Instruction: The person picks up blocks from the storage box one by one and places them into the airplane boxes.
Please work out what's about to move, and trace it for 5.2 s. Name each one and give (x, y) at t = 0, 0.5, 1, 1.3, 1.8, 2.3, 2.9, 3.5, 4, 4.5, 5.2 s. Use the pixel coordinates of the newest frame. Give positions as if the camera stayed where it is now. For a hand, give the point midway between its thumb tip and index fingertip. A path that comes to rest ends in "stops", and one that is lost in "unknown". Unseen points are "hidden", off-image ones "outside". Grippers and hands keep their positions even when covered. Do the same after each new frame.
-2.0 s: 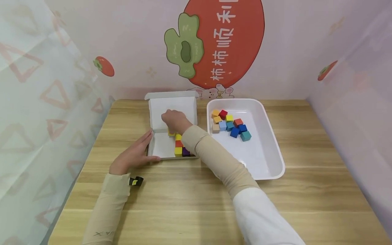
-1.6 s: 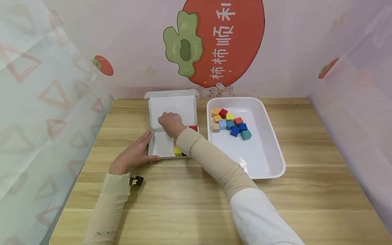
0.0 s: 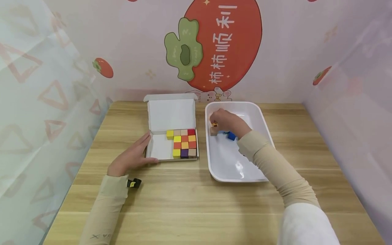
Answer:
plain wooden block: (214, 131) (212, 132) (212, 126) (203, 122) (172, 129) (169, 139) stops
right hand: (210, 130) (211, 131) (211, 126) (201, 123) (170, 130) (168, 138) (166, 139) (167, 139) (190, 129) (220, 125) (220, 130)

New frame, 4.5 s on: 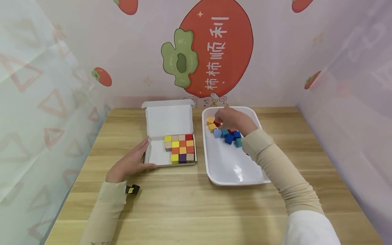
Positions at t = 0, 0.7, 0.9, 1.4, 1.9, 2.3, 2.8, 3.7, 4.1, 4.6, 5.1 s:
light blue block: (217, 133) (217, 134) (217, 133) (212, 120) (183, 130) (165, 142) (166, 150) stops
right hand: (217, 128) (216, 134) (216, 133) (211, 122) (181, 132) (164, 143) (166, 150) (184, 140) (228, 129) (242, 139) (241, 143)

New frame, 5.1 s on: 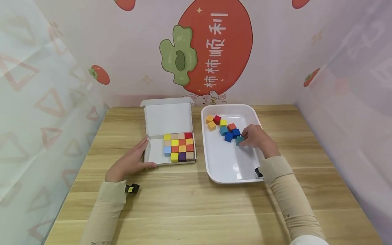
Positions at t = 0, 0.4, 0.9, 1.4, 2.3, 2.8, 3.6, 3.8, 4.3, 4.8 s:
teal block: (239, 140) (238, 136) (214, 130) (175, 137) (166, 156) stops
right hand: (241, 141) (239, 138) (214, 132) (173, 140) (166, 158) (165, 157) (167, 157) (167, 157) (181, 141) (230, 133)

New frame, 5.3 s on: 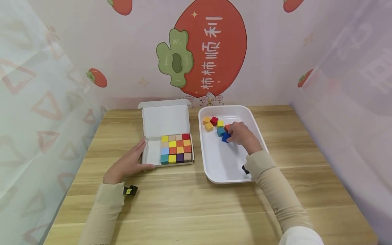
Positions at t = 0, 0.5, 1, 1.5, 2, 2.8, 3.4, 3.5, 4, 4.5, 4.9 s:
dark blue block: (225, 137) (225, 137) (217, 127) (188, 126) (161, 132) (157, 139) stops
right hand: (227, 138) (228, 137) (219, 128) (188, 126) (161, 133) (157, 139) (156, 138) (158, 137) (188, 122) (231, 122) (236, 133)

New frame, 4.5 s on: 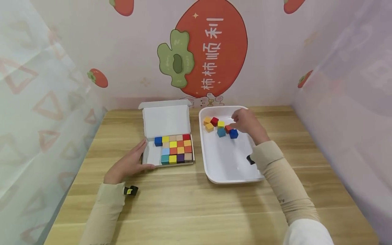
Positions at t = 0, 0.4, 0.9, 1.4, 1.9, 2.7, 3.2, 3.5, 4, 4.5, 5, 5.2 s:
dark blue block: (233, 133) (234, 134) (234, 133) (227, 124) (198, 121) (163, 134) (157, 142) (157, 145) stops
right hand: (231, 123) (237, 134) (236, 132) (229, 124) (198, 121) (163, 134) (158, 141) (157, 144) (157, 146) (157, 145) (164, 141) (173, 135)

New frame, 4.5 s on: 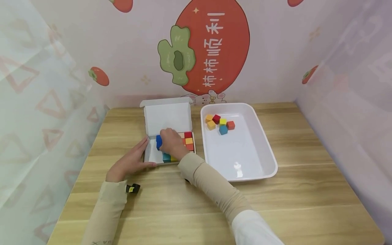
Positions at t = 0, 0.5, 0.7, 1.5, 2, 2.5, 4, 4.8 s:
red-orange block: (231, 125) (231, 125) (231, 125) (231, 125) (230, 125) (230, 125) (169, 131) (157, 146)
right hand: (159, 143) (165, 140) (174, 133) (232, 119) (232, 125) (231, 125) (169, 132) (157, 147)

